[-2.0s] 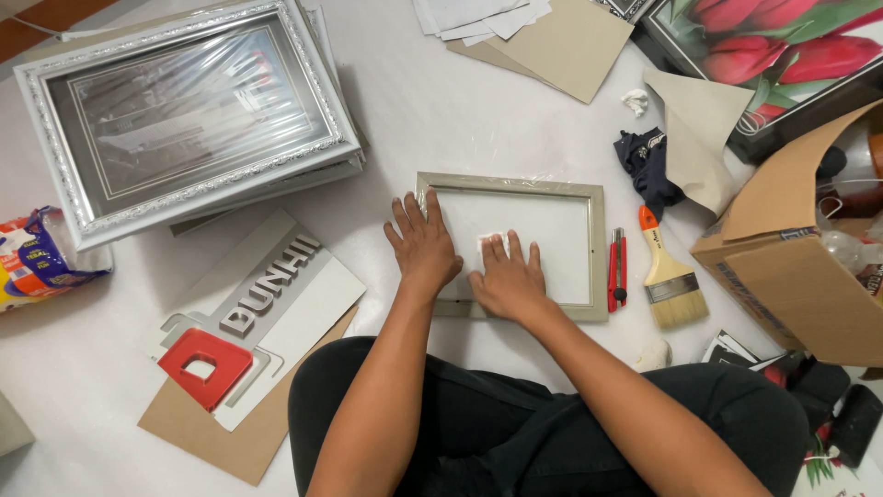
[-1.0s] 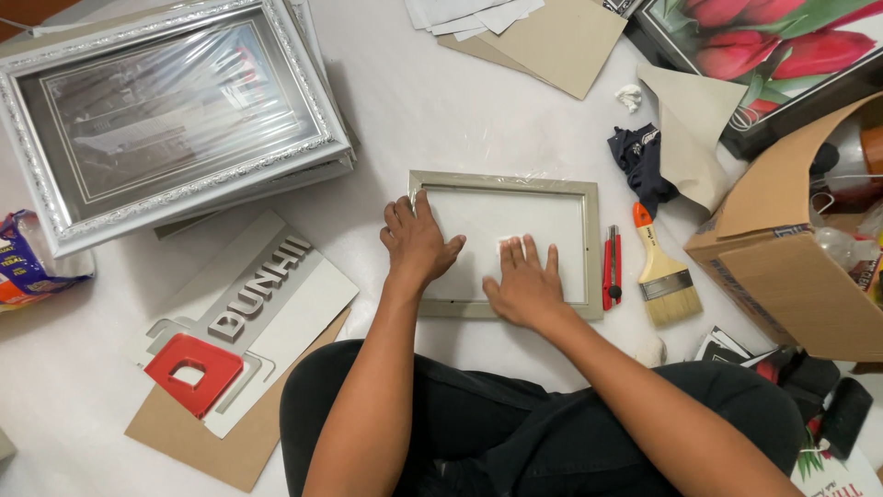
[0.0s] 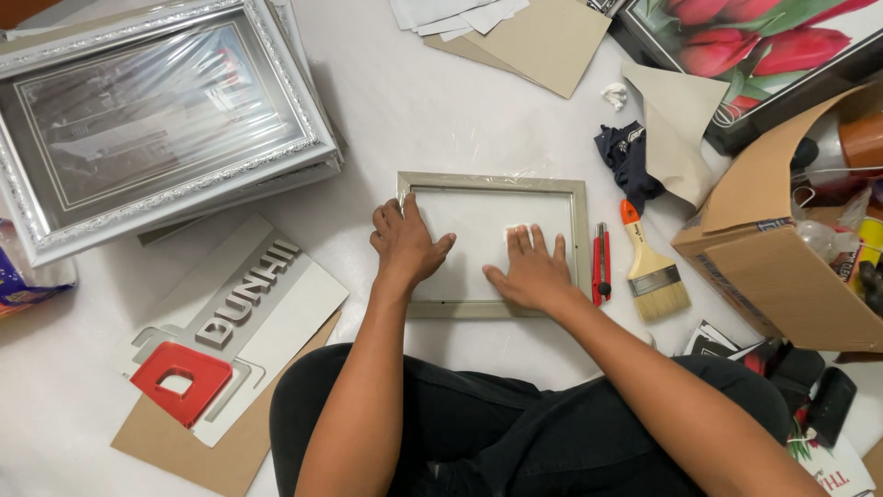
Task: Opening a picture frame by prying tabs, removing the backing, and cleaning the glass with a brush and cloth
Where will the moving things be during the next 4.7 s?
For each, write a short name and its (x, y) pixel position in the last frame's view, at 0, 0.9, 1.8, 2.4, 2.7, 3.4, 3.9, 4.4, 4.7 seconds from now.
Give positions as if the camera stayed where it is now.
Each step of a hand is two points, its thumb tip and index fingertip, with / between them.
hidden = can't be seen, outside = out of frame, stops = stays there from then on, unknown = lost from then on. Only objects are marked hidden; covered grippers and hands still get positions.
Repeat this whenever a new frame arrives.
small white tissue wad: (515, 235) (534, 251) (554, 277) (559, 204) (554, 257) (541, 258) (532, 247) (552, 238) (539, 223)
left hand: (449, 237)/(410, 197) (452, 233)/(412, 196) (454, 233)/(412, 195) (452, 232)/(411, 195) (452, 229)/(409, 191) (497, 257)/(479, 243) (539, 246)/(537, 241) (514, 231)/(489, 217) (429, 237)/(403, 220)
right hand: (490, 266)/(514, 235) (503, 271)/(531, 252) (531, 314)/(552, 280) (546, 229)/(561, 202) (541, 298)/(550, 265) (553, 255)/(558, 253) (539, 250)/(534, 249) (557, 243)/(551, 237) (546, 234)/(537, 229)

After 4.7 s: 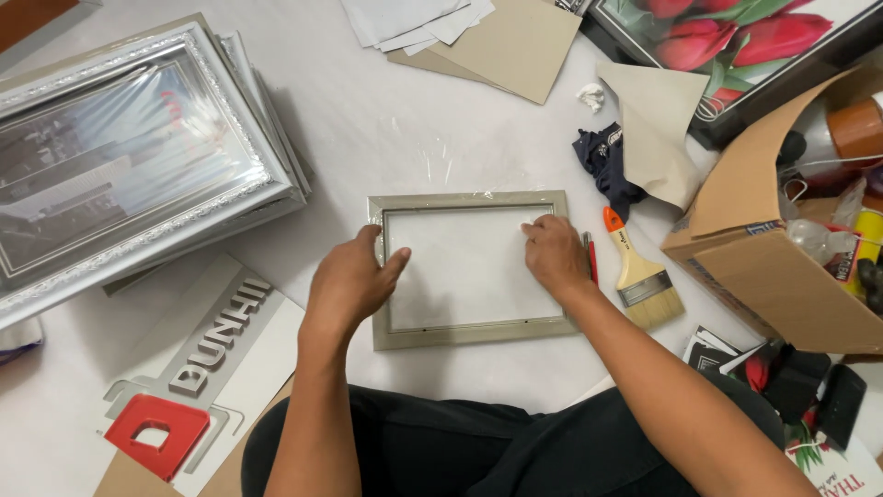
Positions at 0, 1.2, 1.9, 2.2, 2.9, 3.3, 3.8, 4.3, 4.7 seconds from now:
small white tissue wad: (526, 228) (470, 213) (395, 235) (442, 228) (482, 231) (415, 244) (525, 249) (440, 255) (543, 253)
left hand: (403, 257)/(378, 239) (377, 249)/(370, 234) (381, 249)/(372, 229) (381, 245)/(370, 231) (393, 241)/(376, 226) (395, 243)/(379, 228) (398, 243)/(380, 226) stops
right hand: (533, 239)/(525, 234) (468, 249)/(469, 218) (389, 276)/(390, 236) (448, 260)/(440, 234) (485, 247)/(482, 238) (419, 258)/(414, 250) (533, 256)/(526, 248) (447, 269)/(441, 263) (548, 262)/(543, 263)

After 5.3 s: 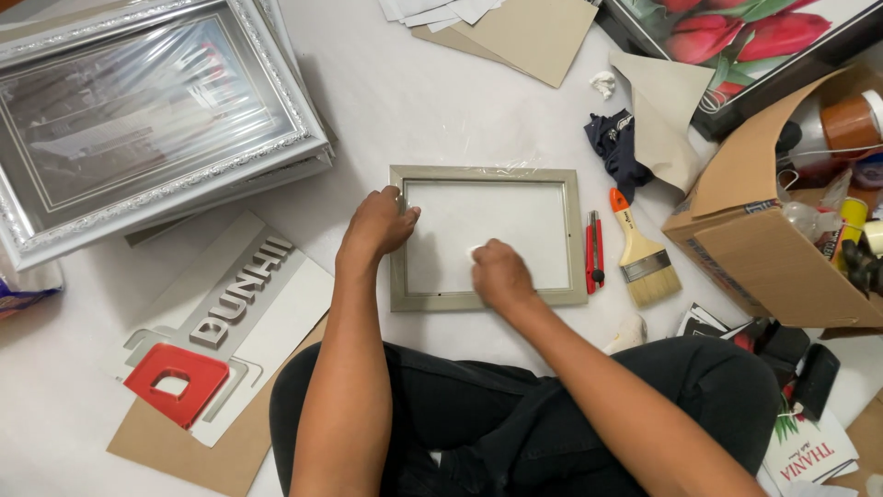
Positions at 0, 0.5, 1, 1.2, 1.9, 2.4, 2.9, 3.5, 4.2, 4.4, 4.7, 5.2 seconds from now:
small white tissue wad: (475, 253) (482, 264) (416, 204) (414, 192) (415, 239) hidden hidden (433, 264) (437, 195) (444, 252) (451, 284) (457, 283)
left hand: (412, 213)/(394, 198) (411, 212)/(395, 197) (396, 211)/(386, 193) (397, 215)/(389, 199) (399, 216)/(389, 201) (398, 214)/(391, 203) (397, 212)/(389, 202) (397, 212)/(388, 203) (396, 212)/(387, 205) (397, 213)/(387, 204) (423, 217)/(420, 193) (441, 281)/(450, 275)
right hand: (482, 267)/(480, 266) (486, 278)/(487, 278) (426, 210)/(419, 202) (423, 193)/(416, 194) (421, 248)/(424, 251) (422, 233)/(419, 237) (427, 239)/(423, 244) (439, 268)/(434, 274) (446, 198)/(441, 198) (453, 255)/(448, 258) (464, 301)/(449, 275) (546, 263)/(538, 244)

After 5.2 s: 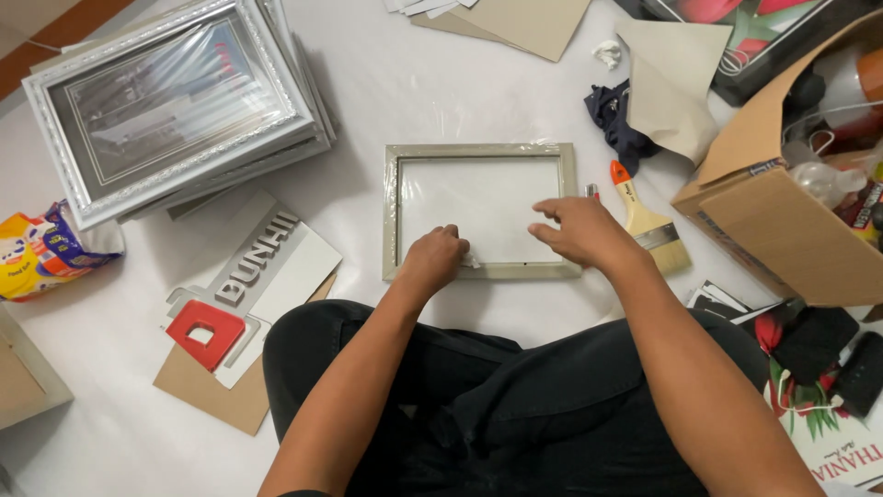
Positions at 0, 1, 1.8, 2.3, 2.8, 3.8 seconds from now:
small white tissue wad: (469, 258) (457, 206) (479, 164) (500, 220) (525, 224) (531, 229)
left hand: (452, 257)/(462, 251) (446, 208)/(447, 212) (466, 173)/(469, 176) (484, 221)/(487, 226) (508, 225)/(511, 227) (519, 232)/(517, 233)
right hand: (539, 230)/(539, 212) (549, 206)/(549, 186) (609, 239)/(621, 215) (665, 222)/(669, 209) (708, 292)/(715, 303) (663, 417)/(698, 382)

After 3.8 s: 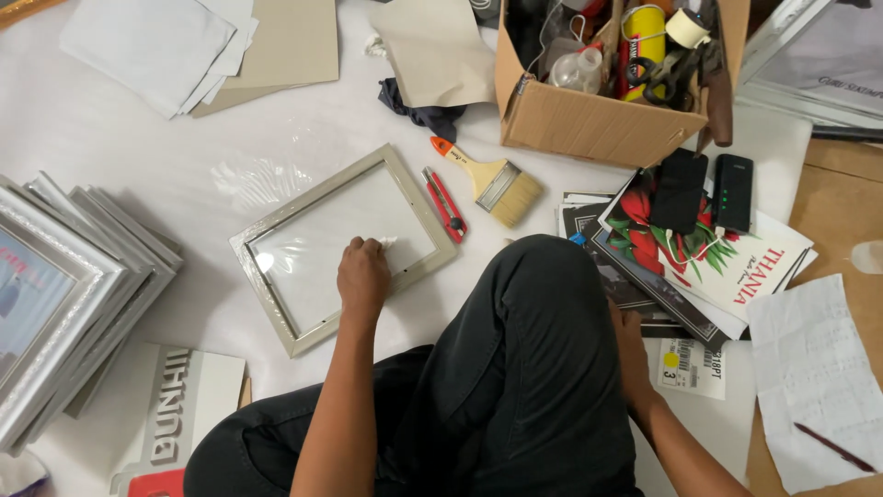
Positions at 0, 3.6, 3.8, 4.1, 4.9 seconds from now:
small white tissue wad: (388, 244) (401, 197) (401, 205) (401, 212) (400, 217)
left hand: (378, 254)/(378, 255) (387, 210)/(390, 208) (389, 219)/(391, 217) (383, 219)/(387, 224) (391, 223)/(388, 229)

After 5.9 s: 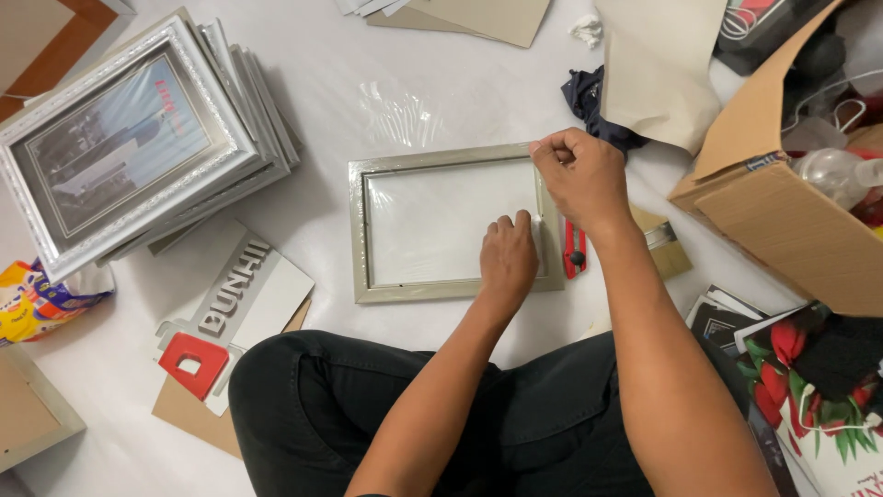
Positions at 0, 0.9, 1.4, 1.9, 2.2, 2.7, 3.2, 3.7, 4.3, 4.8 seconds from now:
small white tissue wad: (535, 221) (431, 193) (378, 179) (517, 166) (484, 167) (401, 174) (510, 190) (506, 194) (501, 198) (382, 207)
left hand: (517, 243)/(520, 232) (517, 205)/(519, 203) (373, 195)/(379, 193) (509, 185)/(511, 184) (477, 181)/(478, 181) (408, 197)/(412, 195) (499, 207)/(500, 205) (380, 216)/(384, 217) (494, 220)/(494, 218) (399, 229)/(401, 229)
right hand: (535, 154)/(538, 155) (523, 163)/(531, 159) (536, 153)/(540, 152) (562, 130)/(563, 132) (558, 133)/(558, 132) (545, 141)/(548, 142) (540, 147)/(539, 147) stops

